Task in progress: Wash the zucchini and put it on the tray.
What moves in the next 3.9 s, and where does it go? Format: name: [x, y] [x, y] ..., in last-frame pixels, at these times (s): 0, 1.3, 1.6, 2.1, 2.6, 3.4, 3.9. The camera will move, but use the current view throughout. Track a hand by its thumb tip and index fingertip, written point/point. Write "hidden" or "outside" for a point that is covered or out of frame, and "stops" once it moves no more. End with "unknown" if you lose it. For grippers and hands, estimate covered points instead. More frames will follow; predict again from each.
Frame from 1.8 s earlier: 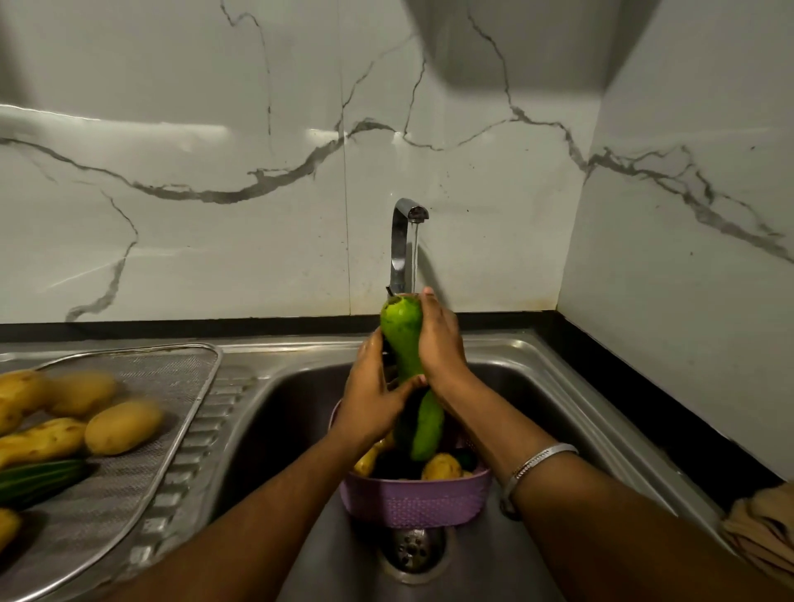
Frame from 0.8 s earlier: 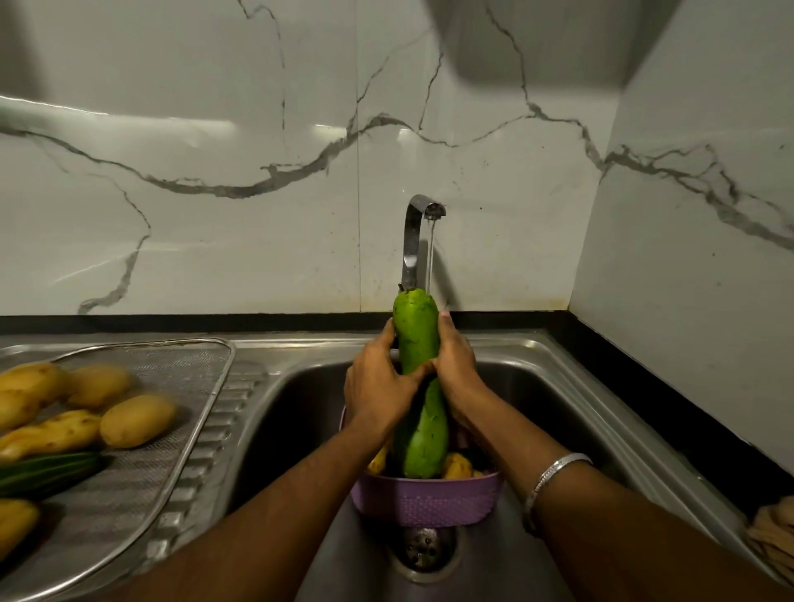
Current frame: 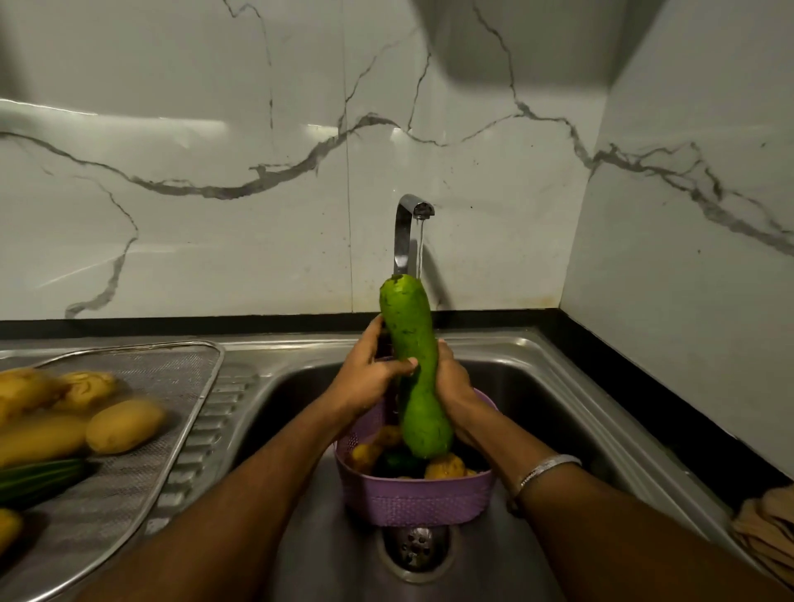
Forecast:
large light-green zucchini: [417, 366] [423, 366] [420, 364] [410, 367] [396, 349] [389, 334] [396, 325]
left hand: [416, 360]/[400, 318] [424, 360]/[395, 308] [419, 357]/[393, 312] [414, 354]/[389, 336] [406, 335]/[382, 327] [386, 319]/[360, 300] [398, 322]/[373, 293]
right hand: [436, 339]/[410, 361] [446, 293]/[410, 322] [438, 299]/[408, 316] [424, 315]/[403, 353] [417, 329]/[409, 350] [441, 351]/[430, 375] [443, 338]/[427, 355]

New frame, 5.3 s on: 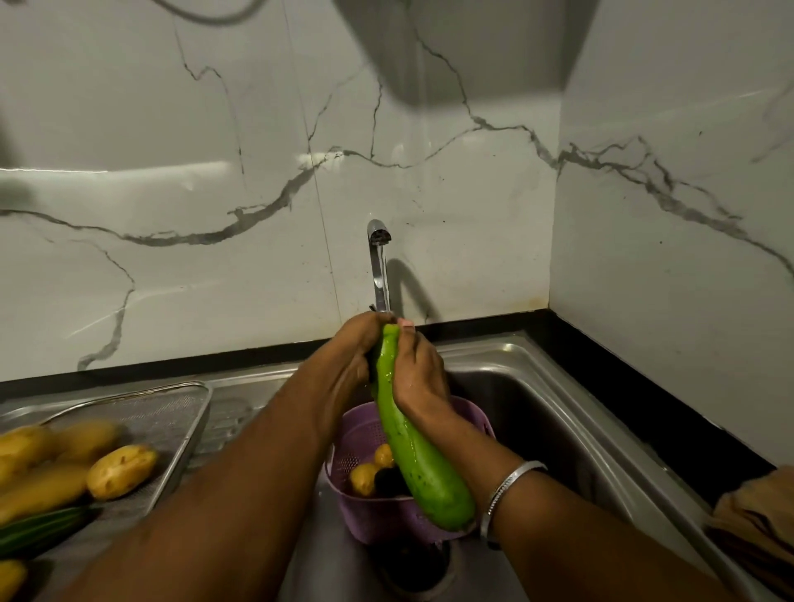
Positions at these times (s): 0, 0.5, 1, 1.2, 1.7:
large light-green zucchini: [408, 426] [420, 436] [415, 433] [412, 433] [420, 402]
left hand: [400, 316]/[406, 330] [396, 306]/[403, 309] [391, 310]/[405, 315] [376, 306]/[396, 314] [380, 346]/[415, 358]
right hand: [411, 319]/[400, 330] [403, 309]/[393, 318] [399, 314]/[390, 325] [393, 318]/[389, 323] [441, 303]/[431, 312]

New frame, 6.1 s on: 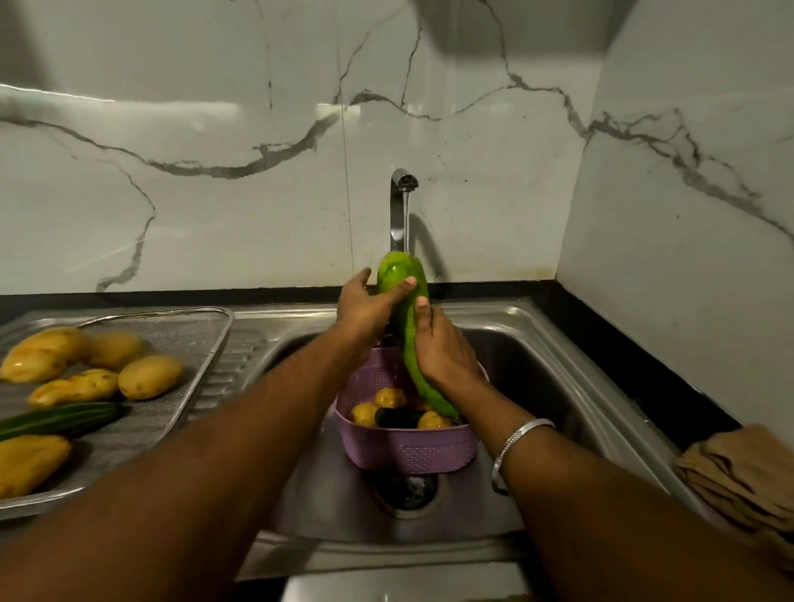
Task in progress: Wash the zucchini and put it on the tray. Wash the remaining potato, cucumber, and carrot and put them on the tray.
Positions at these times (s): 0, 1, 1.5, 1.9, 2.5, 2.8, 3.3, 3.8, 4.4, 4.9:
large light-green zucchini: [409, 335] [387, 341] [385, 310] [385, 308] [383, 320] [386, 324] [388, 333] [406, 362] [186, 315] [140, 396]
left hand: [417, 279]/[378, 267] [324, 332]/[330, 339] [315, 304]/[317, 325] [309, 284]/[313, 313] [301, 297]/[306, 322] [309, 302]/[309, 325] [323, 306]/[319, 335] [401, 410]/[393, 340] [228, 273]/[199, 304] [186, 364]/[161, 383]
right hand: [424, 297]/[420, 311] [449, 301]/[444, 321] [444, 255]/[459, 263] [469, 259]/[468, 275] [464, 266]/[461, 281] [465, 274]/[464, 292] [463, 287]/[461, 300] [450, 304]/[476, 322] [451, 288]/[437, 319] [431, 327]/[429, 336]

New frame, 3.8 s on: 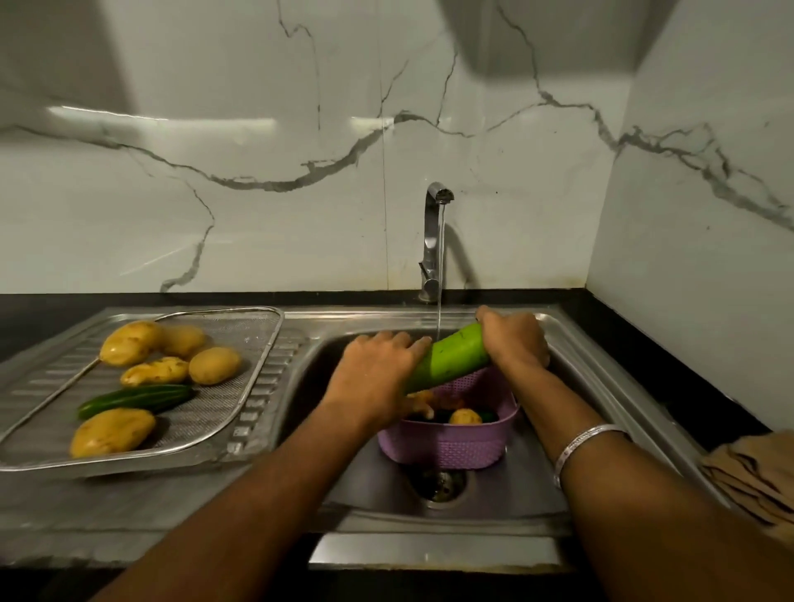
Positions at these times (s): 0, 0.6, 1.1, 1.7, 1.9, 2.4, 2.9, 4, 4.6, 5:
large light-green zucchini: [440, 360] [259, 309] [215, 378] stops
small yellow potato: [465, 418] [465, 418] [465, 418] [465, 418] [465, 418] [458, 417] [448, 370] [443, 343] [435, 338] [442, 339]
left hand: [435, 404]/[428, 340] [293, 275]/[266, 301] [252, 353]/[229, 369] [308, 327]/[291, 298] [416, 358]/[415, 336] [430, 425]/[430, 418] [432, 355]/[440, 373] [449, 355]/[450, 336] [441, 351]/[441, 336] [447, 354]/[446, 333]
right hand: [481, 308]/[506, 326] [482, 293]/[469, 322] [463, 330]/[460, 338] [460, 343]/[458, 354] [457, 355]/[457, 367] [453, 429]/[458, 410] [439, 383]/[445, 366] [443, 322]/[440, 324] [433, 322]/[426, 321] [432, 324]/[436, 323]

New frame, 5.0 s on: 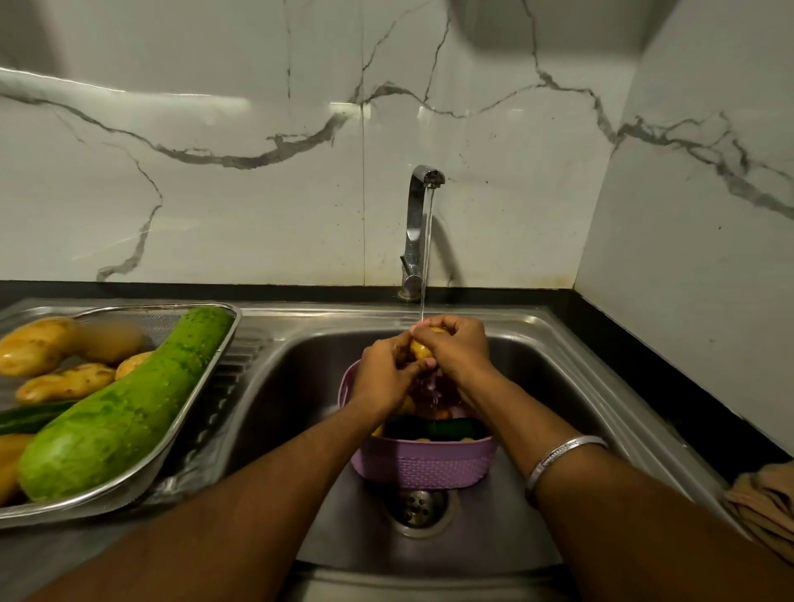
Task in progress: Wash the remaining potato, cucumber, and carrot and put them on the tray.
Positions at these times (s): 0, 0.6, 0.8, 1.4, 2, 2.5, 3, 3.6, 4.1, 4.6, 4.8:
left hand: [431, 360]/[429, 336] [423, 352]/[425, 339] [435, 355]/[433, 341] [421, 369]/[414, 341] [413, 372]/[414, 339] [414, 372]/[413, 335] [414, 362]/[415, 340] [415, 359]/[415, 335] [416, 347]/[412, 328] [416, 345]/[424, 343] [418, 330]/[433, 346]
right hand: [414, 326]/[418, 326] [412, 327]/[417, 333] [425, 315]/[425, 335] [416, 332]/[413, 333] [423, 337]/[420, 332] [430, 341]/[425, 334] [418, 340]/[419, 337] [411, 332]/[424, 337] [416, 333]/[411, 338] [412, 371]/[418, 365] [404, 365]/[414, 359]

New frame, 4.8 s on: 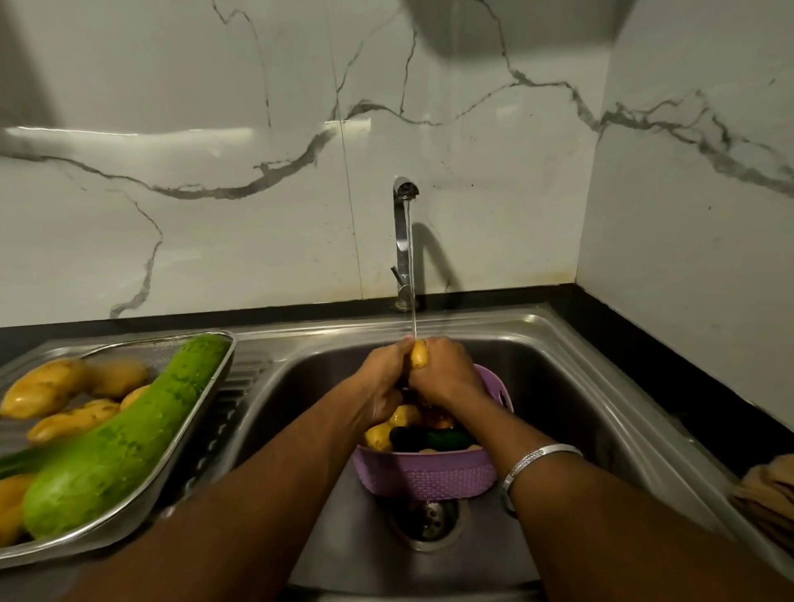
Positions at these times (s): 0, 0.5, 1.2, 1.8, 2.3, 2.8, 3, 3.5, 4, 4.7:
small yellow potato: [419, 356] [431, 355] [427, 356] [423, 352] [425, 352] [419, 353] [426, 351] [420, 352] [431, 341] [407, 350]
left hand: [411, 340]/[429, 355] [418, 342]/[430, 349] [427, 338]/[428, 347] [427, 346]/[431, 346] [422, 347]/[427, 343] [420, 326]/[421, 343] [413, 335]/[425, 343] [409, 330]/[419, 341] [412, 350]/[426, 337] [385, 335]/[415, 346]
right hand: [401, 376]/[412, 369] [410, 377]/[420, 354] [408, 375]/[417, 354] [407, 373]/[418, 359] [404, 374]/[421, 363] [399, 375]/[414, 352] [398, 376]/[421, 362] [395, 378]/[412, 358] [419, 325]/[422, 333] [426, 319]/[416, 340]

